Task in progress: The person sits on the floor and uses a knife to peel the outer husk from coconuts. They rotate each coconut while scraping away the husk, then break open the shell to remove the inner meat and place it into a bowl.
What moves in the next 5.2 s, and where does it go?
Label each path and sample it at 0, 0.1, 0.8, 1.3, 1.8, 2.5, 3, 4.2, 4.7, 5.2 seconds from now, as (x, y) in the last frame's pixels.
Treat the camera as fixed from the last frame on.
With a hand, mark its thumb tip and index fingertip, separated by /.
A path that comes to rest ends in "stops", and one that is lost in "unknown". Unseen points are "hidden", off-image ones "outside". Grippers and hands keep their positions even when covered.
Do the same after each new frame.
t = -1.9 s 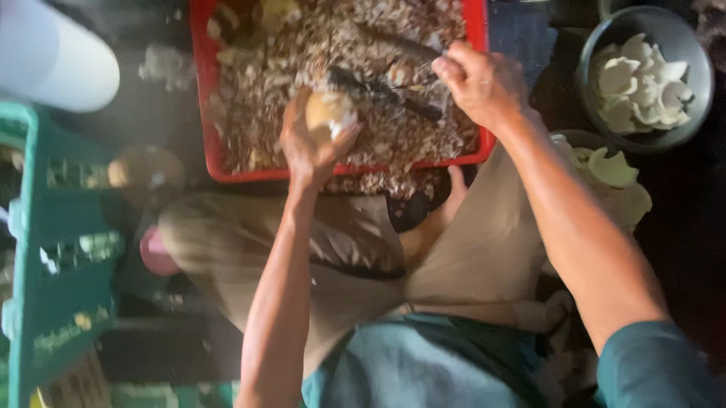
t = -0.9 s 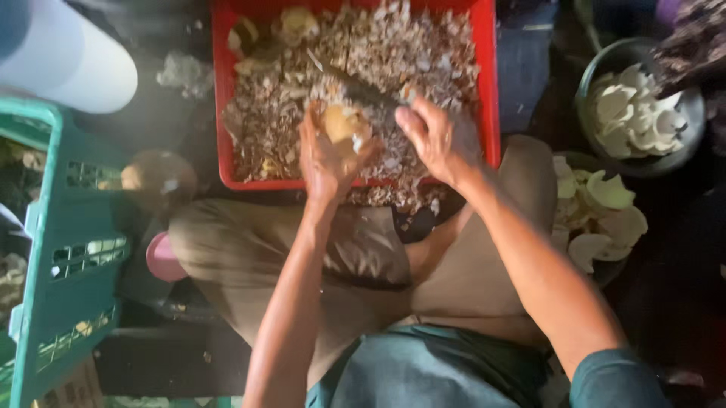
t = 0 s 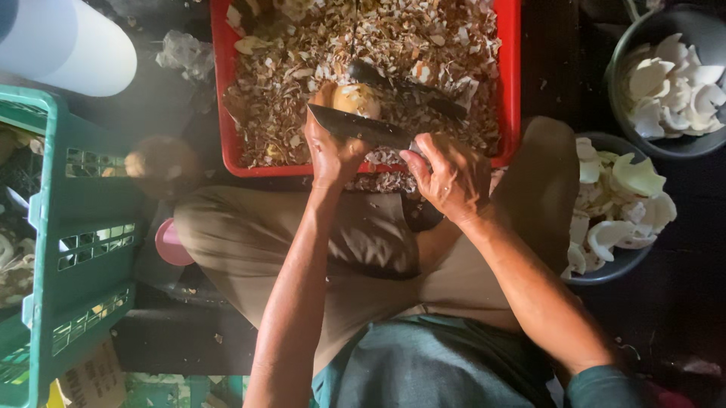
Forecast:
large knife with wooden handle: (391, 135) (390, 134) (376, 117) (393, 95) (385, 117) (379, 98) (406, 84) (387, 104) (395, 109) (384, 112)
left hand: (378, 129)/(335, 83) (378, 130)/(335, 82) (379, 121)/(342, 85) (385, 127)/(345, 84) (386, 126)/(347, 81) (382, 107)/(335, 77) (388, 124)/(339, 79) (383, 119)/(356, 85) (391, 130)/(339, 85) (384, 126)/(347, 87)
right hand: (404, 151)/(420, 147) (404, 150)/(419, 145) (389, 134)/(407, 138) (401, 116)/(419, 127) (402, 133)/(418, 137) (390, 109)/(408, 114) (416, 91)/(428, 87) (400, 126)/(414, 129) (414, 125)/(429, 129) (408, 122)/(427, 116)

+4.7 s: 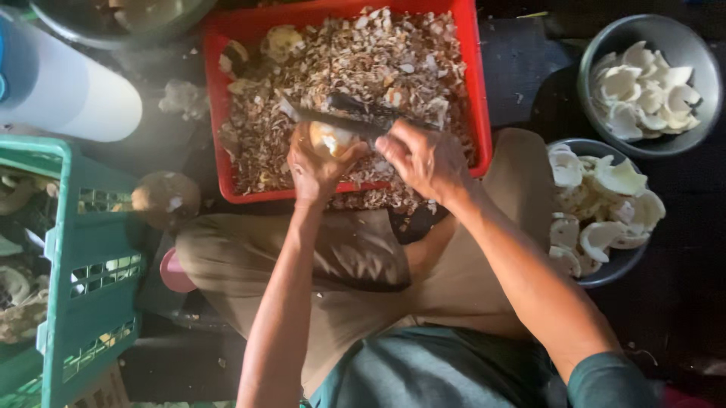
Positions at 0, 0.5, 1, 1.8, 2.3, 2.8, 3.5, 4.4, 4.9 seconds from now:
large knife with wooden handle: (363, 128) (356, 132) (368, 130) (398, 111) (362, 147) (380, 113) (366, 149) (361, 143) (351, 126)
right hand: (381, 141)/(397, 144) (378, 139)/(396, 132) (391, 142)/(409, 146) (419, 123)/(429, 134) (380, 162)/(396, 160) (397, 121)/(414, 127) (379, 162)/(393, 161) (380, 159)/(393, 159) (372, 134)/(391, 145)

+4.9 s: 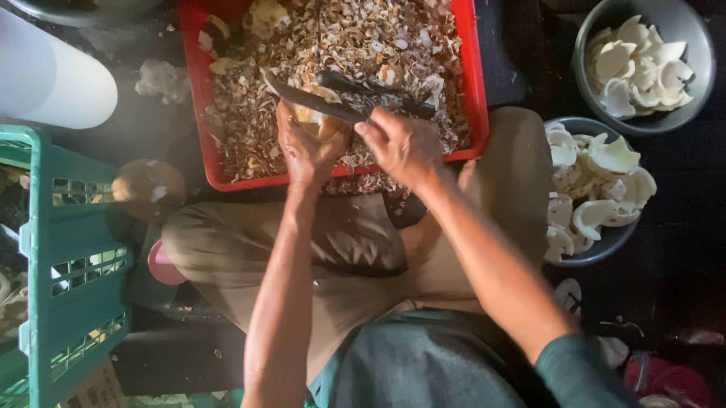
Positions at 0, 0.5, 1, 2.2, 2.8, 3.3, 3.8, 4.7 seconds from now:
large knife with wooden handle: (340, 111) (353, 125) (329, 91) (356, 128) (411, 95) (344, 134) (325, 114) (390, 77)
left hand: (345, 125)/(307, 93) (351, 133)/(309, 96) (353, 132)/(301, 89) (352, 134)/(315, 98) (353, 129)/(302, 90) (350, 131)/(299, 92) (343, 120)/(295, 91) (354, 140)/(296, 94)
right hand: (362, 120)/(383, 131) (371, 135)/(389, 134) (352, 103)/(376, 122) (370, 143)/(387, 146) (403, 96)/(408, 111) (371, 149)/(385, 144) (340, 131)/(360, 134) (395, 97)/(406, 105)

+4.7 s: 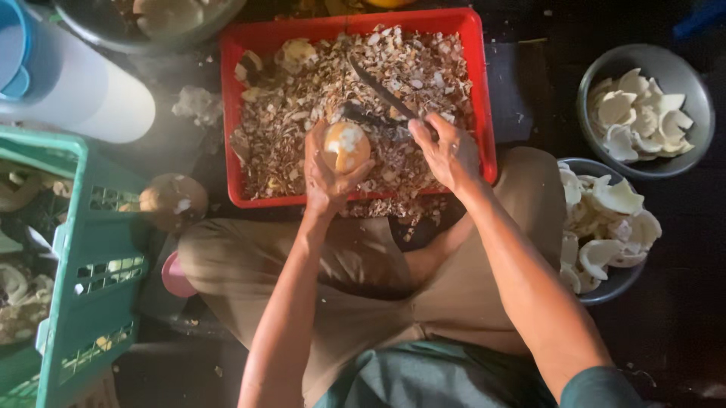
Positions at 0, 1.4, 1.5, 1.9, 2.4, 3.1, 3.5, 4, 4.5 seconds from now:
large knife with wooden handle: (406, 110) (367, 144) (369, 144) (392, 110) (408, 124) (363, 160) (429, 94) (454, 78) (419, 94)
left hand: (371, 164)/(322, 121) (372, 158)/(329, 122) (372, 158)/(329, 122) (365, 164)/(326, 121) (367, 177)/(327, 128) (354, 166)/(322, 132) (362, 169)/(324, 130) stops
right hand: (409, 127)/(419, 135) (381, 162)/(394, 162) (383, 162)/(396, 163) (417, 127)/(428, 134) (426, 146)/(431, 162) (381, 174)/(396, 165) (436, 116)/(444, 118) (456, 97)/(458, 102) (420, 117)/(430, 102)

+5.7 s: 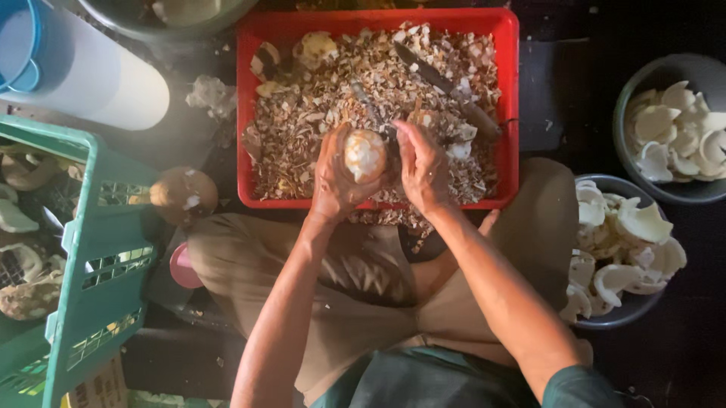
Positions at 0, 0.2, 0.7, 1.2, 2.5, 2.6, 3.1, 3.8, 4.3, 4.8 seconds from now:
black peeler: (383, 122) (383, 122) (524, 84) (433, 78) (345, 162) (344, 158) (339, 143) (369, 125) (360, 136) (363, 136)
left hand: (389, 179)/(350, 123) (390, 180)/(349, 124) (383, 177)/(347, 124) (373, 176)/(336, 127) (381, 173)/(353, 130) (375, 166)/(348, 125) (389, 166)/(353, 126) (382, 165)/(355, 128) (383, 156)/(357, 131) (386, 169)/(351, 125)
right hand: (401, 136)/(398, 123) (394, 143)/(393, 129) (537, 92)/(529, 72) (460, 82)/(453, 71) (358, 157)/(357, 151) (357, 135)/(356, 133) (351, 141)/(353, 137) (374, 133)/(368, 131) (374, 138)/(367, 131) (365, 149)/(363, 149)

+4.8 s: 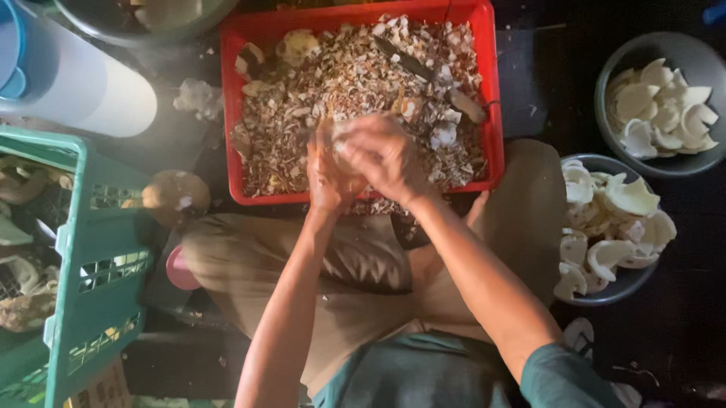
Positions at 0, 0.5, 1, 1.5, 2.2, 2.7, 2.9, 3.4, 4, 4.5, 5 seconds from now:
black peeler: (345, 126) (346, 124) (344, 123) (346, 113) (355, 116) (364, 123) (378, 124) (373, 120) (366, 116) (382, 130) (385, 125)
left hand: (374, 159)/(337, 117) (376, 160)/(338, 120) (367, 160)/(339, 120) (370, 154)/(340, 122) (364, 161)/(335, 128) (374, 156)/(322, 119) (376, 167)/(318, 109) (372, 150)/(349, 116) (378, 164)/(325, 115) (364, 175)/(335, 114) (377, 170)/(333, 114)
right hand: (351, 140)/(350, 140) (355, 131)/(351, 125) (345, 142)/(344, 141) (346, 133)/(345, 129) (355, 126)/(353, 126) (371, 124)/(367, 126) (376, 134)/(371, 135) (356, 132)/(353, 130) (377, 125)/(369, 124) (390, 137)/(386, 139) (392, 133)/(386, 135)

